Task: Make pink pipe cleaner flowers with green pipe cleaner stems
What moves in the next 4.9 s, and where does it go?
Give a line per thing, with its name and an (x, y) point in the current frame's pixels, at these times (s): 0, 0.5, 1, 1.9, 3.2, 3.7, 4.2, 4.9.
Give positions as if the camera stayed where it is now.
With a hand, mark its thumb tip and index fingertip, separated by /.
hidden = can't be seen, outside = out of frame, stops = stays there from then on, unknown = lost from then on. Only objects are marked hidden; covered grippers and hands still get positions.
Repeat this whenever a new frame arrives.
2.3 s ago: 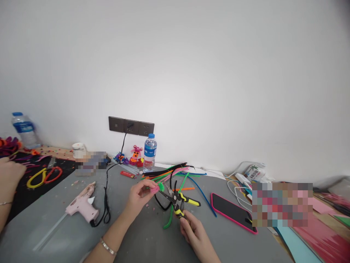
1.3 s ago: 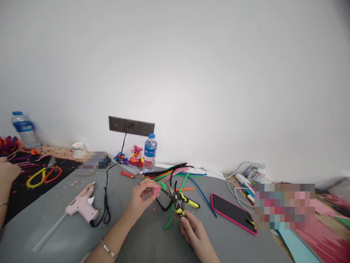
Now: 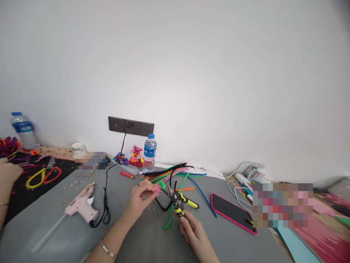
pink and green pipe cleaner flower: (160, 187) (160, 187) (159, 187) (159, 187) (155, 182) (160, 199) (156, 204) (154, 202)
left hand: (157, 193)/(158, 192) (158, 193)/(158, 192) (157, 193)/(157, 193) (158, 192)/(158, 192) (153, 186)/(152, 186) (158, 191)/(160, 193) (159, 192)/(160, 195) (157, 189)/(156, 192)
right hand: (180, 215)/(178, 223) (180, 216)/(178, 223) (181, 216)/(179, 225) (179, 216)/(181, 227) (182, 216)/(190, 218) (183, 215)/(190, 219) (177, 218)/(186, 222) (178, 217)/(186, 221)

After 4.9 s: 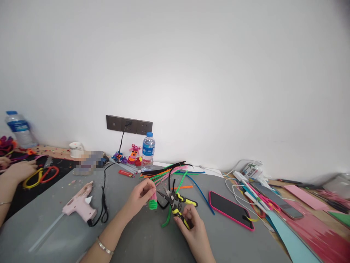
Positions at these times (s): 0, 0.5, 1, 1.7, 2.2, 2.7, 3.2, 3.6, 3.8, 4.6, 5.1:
yellow and black pliers: (176, 202) (211, 201) (189, 196) (188, 198) (184, 198) (190, 193) (195, 192) (196, 191) (198, 191) (187, 196) (187, 195)
pink and green pipe cleaner flower: (153, 200) (152, 179) (153, 180) (159, 189) (164, 207) (159, 194) stops
green pipe cleaner: (170, 210) (170, 210) (170, 210) (170, 210) (170, 210) (170, 210) (174, 198) (178, 196) (176, 187) (162, 167) (197, 201)
left hand: (155, 188)/(154, 190) (151, 182)/(148, 179) (151, 184)/(147, 180) (156, 191)/(155, 188) (156, 207)/(160, 205) (157, 197)/(158, 200) (171, 234)/(176, 225) (161, 214)/(174, 215) (160, 198)/(162, 194) (153, 183)/(150, 176) (167, 209)/(166, 199)
right hand: (176, 215)/(184, 218) (207, 214)/(211, 212) (185, 210)/(188, 207) (186, 209)/(187, 205) (187, 209)/(187, 205) (192, 207)/(193, 203) (198, 206)/(200, 204) (199, 207)/(201, 204) (201, 207)/(203, 205) (187, 207)/(187, 202) (189, 203)/(186, 195)

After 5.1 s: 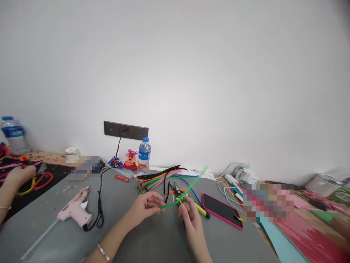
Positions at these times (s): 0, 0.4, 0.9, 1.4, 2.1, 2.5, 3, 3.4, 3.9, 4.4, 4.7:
green pipe cleaner: (184, 193) (191, 199) (153, 200) (150, 205) (150, 211) (155, 218) (158, 189) (166, 184) (167, 187) (168, 188) (171, 192)
left hand: (162, 210)/(161, 200) (162, 214)/(159, 215) (150, 188)/(149, 191) (146, 185)/(147, 187) (148, 187)/(145, 192) (149, 186)/(145, 193) (145, 181)/(140, 187) (152, 188)/(147, 194) (154, 189)/(150, 197) (158, 196)/(153, 202) (160, 203)/(155, 208)
right hand: (183, 203)/(180, 197) (208, 182)/(202, 197) (158, 181)/(162, 194) (155, 189)/(155, 198) (150, 193)/(150, 202) (150, 195)/(149, 203) (156, 190)/(155, 190) (158, 188)/(154, 182) (154, 190)/(152, 189) (169, 182)/(165, 190) (179, 180)/(176, 191)

